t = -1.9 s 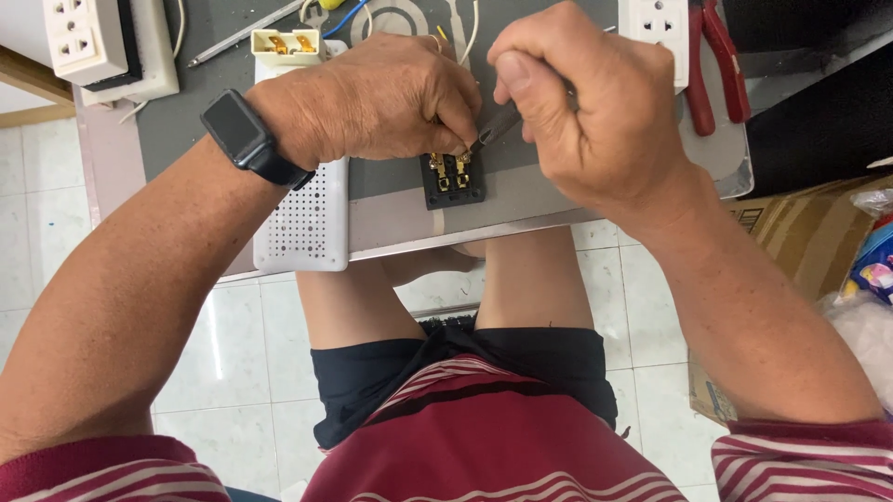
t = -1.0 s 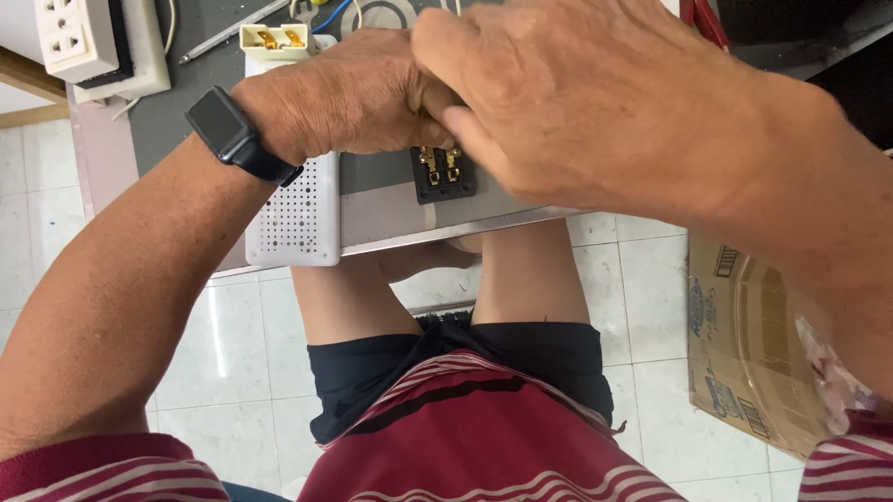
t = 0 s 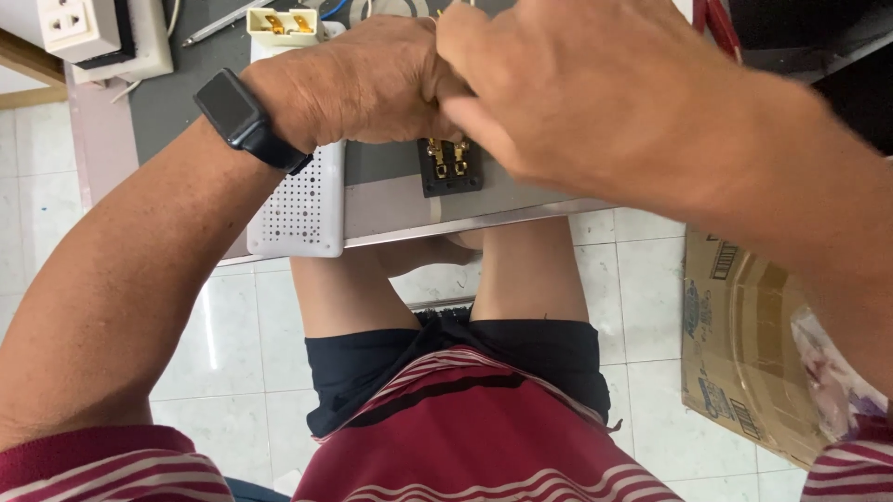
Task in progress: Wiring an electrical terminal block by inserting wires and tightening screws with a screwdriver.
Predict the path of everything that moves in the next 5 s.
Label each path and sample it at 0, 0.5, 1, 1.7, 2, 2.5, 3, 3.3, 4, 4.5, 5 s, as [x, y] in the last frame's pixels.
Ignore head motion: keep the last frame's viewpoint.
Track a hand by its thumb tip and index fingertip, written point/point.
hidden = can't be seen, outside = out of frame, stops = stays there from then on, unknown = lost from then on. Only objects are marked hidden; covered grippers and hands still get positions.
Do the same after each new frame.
black socket block with brass terminals and attached wires: [449, 160] [446, 160] [445, 160] [447, 160] [445, 161] [446, 160] [447, 160] [448, 162] [449, 163] [452, 135] [467, 126]
screwdriver with blue cap: hidden [474, 118] hidden hidden hidden hidden [482, 113] [480, 107] [474, 90] [565, 187] [650, 277]
left hand: [461, 128]/[442, 142] [451, 121]/[442, 144] [446, 127]/[444, 123] [449, 120]/[443, 146] [458, 127]/[459, 142] [449, 116]/[443, 139] [449, 118]/[424, 135] [450, 127]/[464, 148] [450, 122]/[424, 125] [484, 173]/[417, 101] [460, 166]/[443, 75]
right hand: [452, 99]/[505, 72] [509, 83]/[528, 66] [446, 101]/[533, 57] [482, 108]/[524, 89] [459, 102]/[521, 80] [496, 106]/[507, 99] [463, 100]/[553, 56] [481, 107]/[513, 103] [448, 105]/[505, 78] [579, 450]/[616, 437] [677, 257]/[636, 264]

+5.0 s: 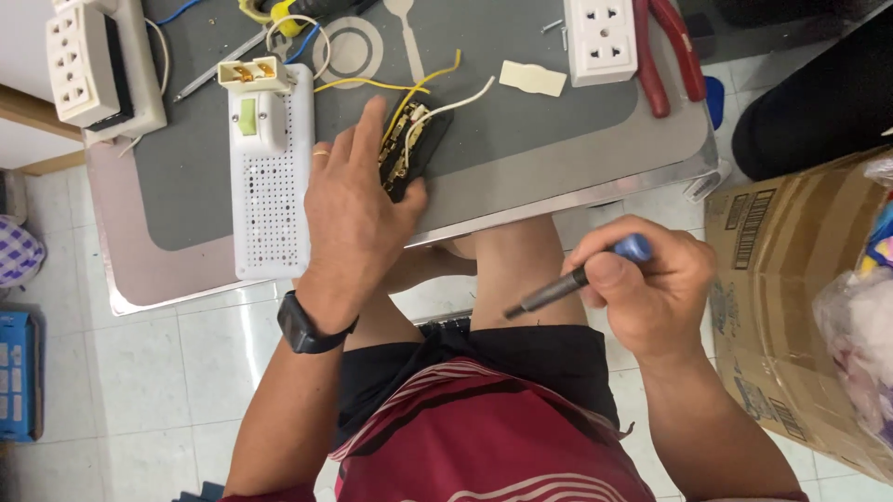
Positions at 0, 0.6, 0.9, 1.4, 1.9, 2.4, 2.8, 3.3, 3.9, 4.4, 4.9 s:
black socket block with brass terminals and attached wires: [412, 146] [426, 142] [440, 144] [435, 159] [439, 163] [438, 159] [435, 156] [440, 154] [441, 173] [458, 159] [467, 173]
screwdriver with blue cap: [579, 276] [499, 199] [484, 193] [488, 194] [493, 198] [492, 196] [488, 202] [491, 202] [488, 207] [497, 205] [502, 223]
left hand: [413, 184]/[379, 103] [443, 183]/[372, 116] [395, 164]/[350, 102] [449, 47]/[447, 80] [377, 54]/[463, 38] [336, 37]/[364, 75] [320, 140]/[312, 107] [363, 206]/[380, 207] [408, 180]/[390, 167] [356, 165]/[414, 144] [428, 202]/[418, 127]
right hand: [593, 254]/[572, 264] [468, 153]/[451, 146] [458, 138]/[462, 165] [460, 149]/[485, 167] [463, 153]/[446, 157] [467, 156]/[450, 161] [458, 161]/[469, 183] [464, 162]/[451, 156] [460, 174]/[457, 189] [489, 140]/[488, 179] [504, 150]/[470, 171]

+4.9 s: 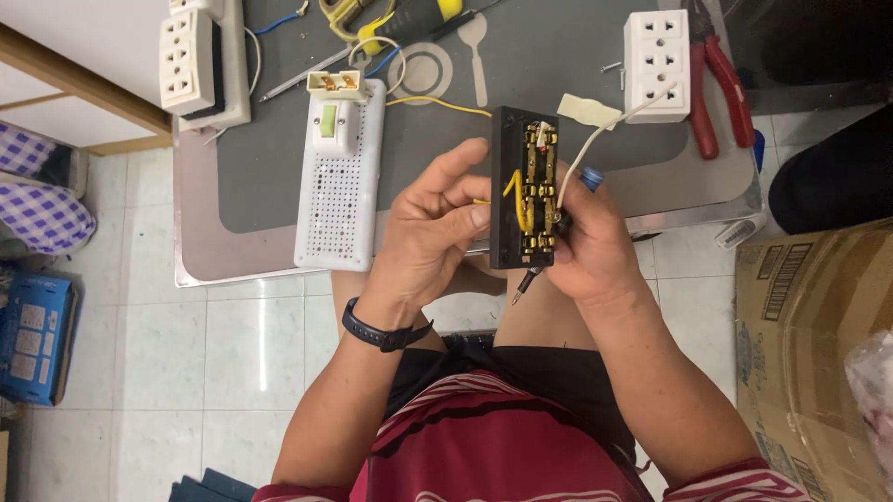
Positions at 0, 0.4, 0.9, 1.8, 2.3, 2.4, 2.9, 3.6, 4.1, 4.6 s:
black socket block with brass terminals and attached wires: [527, 188] [565, 198] [509, 203] [468, 162] [453, 166] [460, 176] [464, 187] [467, 224] [418, 190] [456, 227]
screwdriver with blue cap: [554, 237] [601, 235] [583, 229] [578, 221] [564, 239] [561, 238] [555, 223] [560, 240] [573, 220] [538, 267]
left hand: [487, 211]/[486, 144] [490, 206]/[478, 156] [462, 178]/[468, 157] [438, 155]/[458, 156] [424, 159]/[442, 141] [434, 165]/[454, 150] [431, 171]/[456, 157] [437, 179]/[468, 180] [364, 151]/[403, 151] [395, 181]/[430, 204]
right hand: [565, 171]/[530, 187] [595, 179]/[573, 203] [534, 186]/[530, 200] [547, 153]/[517, 166] [502, 221]/[530, 263] [497, 229]/[521, 264] [494, 195]/[506, 217] [504, 233]/[497, 233] [533, 185]/[525, 190] [483, 255]/[482, 240]

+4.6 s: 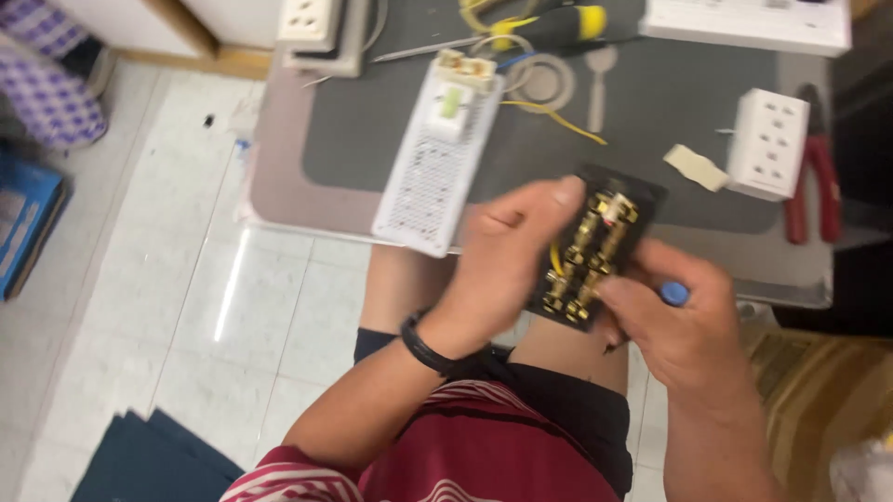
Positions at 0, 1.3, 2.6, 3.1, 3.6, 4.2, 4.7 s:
black socket block with brass terminals and attached wires: [593, 248] [603, 272] [531, 158] [541, 181] [522, 193] [508, 172] [504, 174]
screwdriver with blue cap: [656, 307] [644, 342] [594, 187] [592, 276] [594, 204] [584, 157] [583, 160]
white perforated board with switch and fuse holder: [438, 158] [494, 160] [564, 346] stops
left hand: [570, 190]/[588, 220] [528, 253]/[496, 206] [504, 161]/[482, 207] [534, 230]/[539, 230] [474, 190]/[441, 210] [468, 172]/[465, 196] [465, 177]/[477, 192]
right hand: [600, 281]/[595, 265] [633, 286]/[612, 290] [533, 192]/[552, 222] [532, 214]/[528, 214] [545, 195]/[555, 214] [561, 172]/[566, 185] [553, 172]/[558, 184]

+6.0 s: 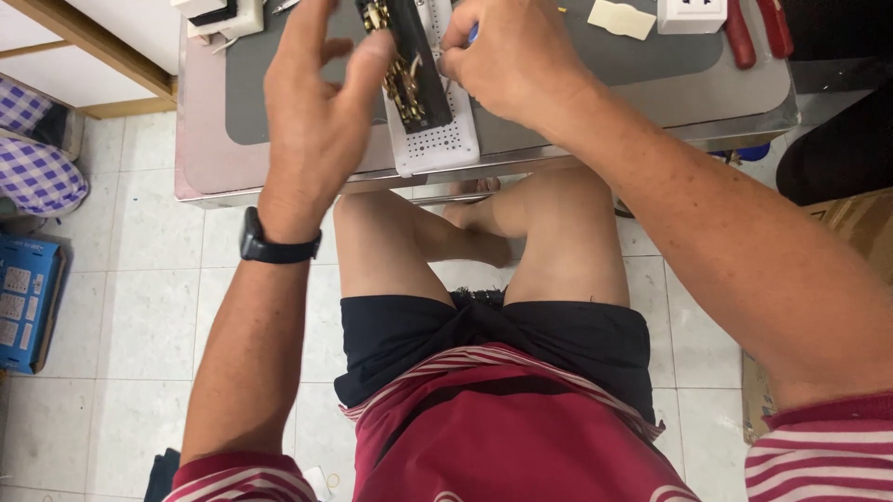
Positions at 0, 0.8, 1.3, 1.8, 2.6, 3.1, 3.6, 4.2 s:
black socket block with brass terminals and attached wires: [405, 63] [394, 73] [391, 110] [397, 88] [371, 180] [379, 156] [414, 156] [426, 140]
screwdriver with blue cap: [473, 32] [521, 101] [494, 266] [494, 232] [464, 259] [465, 240] [461, 270] [491, 259]
white perforated board with switch and fuse holder: [440, 105] [440, 105] [440, 105] [454, 96] [448, 144] [441, 137] [435, 129] [430, 84]
left hand: [374, 38]/outside [418, 56]/[406, 46] [420, 87]/[383, 94] [415, 48]/[405, 56] [406, 148]/[400, 157] [398, 128]/[377, 150] [437, 147]/[392, 137] [474, 204]/[425, 136]
right hand: [449, 61]/[453, 69] [479, 110]/[472, 142] [477, 163]/[459, 174] [456, 173]/[466, 127] [460, 201]/[423, 178] [429, 195]/[419, 199] [440, 211]/[427, 207] [464, 196]/[451, 199]

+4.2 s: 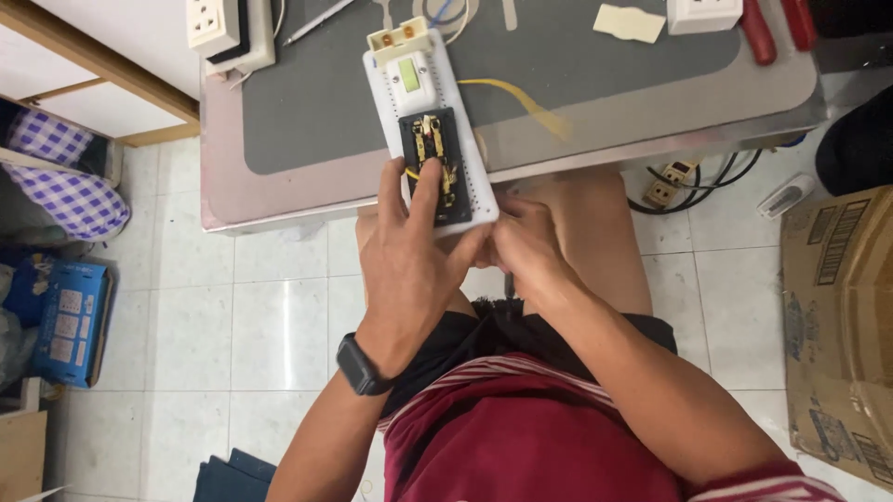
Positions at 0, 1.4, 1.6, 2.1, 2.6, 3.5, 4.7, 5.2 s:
black socket block with brass terminals and attached wires: [435, 167] [442, 119] [449, 131] [463, 138] [452, 137] [447, 129] [435, 128] [432, 135]
screwdriver with blue cap: [508, 279] [541, 208] [540, 217] [562, 195] [559, 180] [554, 188] [550, 181] [559, 192]
white perforated board with switch and fuse holder: [430, 128] [415, 75] [411, 88] [415, 89] [423, 77] [434, 67] [409, 71] [406, 96]
left hand: [487, 226]/[434, 163] [423, 194]/[430, 186] [447, 209]/[460, 207] [442, 236]/[452, 238] [488, 182]/[446, 107] [479, 182]/[443, 108] [467, 177]/[435, 114] [447, 188]/[431, 153]
right hand: [478, 217]/[465, 221] [501, 142]/[502, 136] [505, 148]/[498, 140] [520, 130]/[517, 122] [511, 163]/[500, 151] [507, 172]/[502, 154] [491, 184]/[498, 157] [510, 200]/[520, 173]

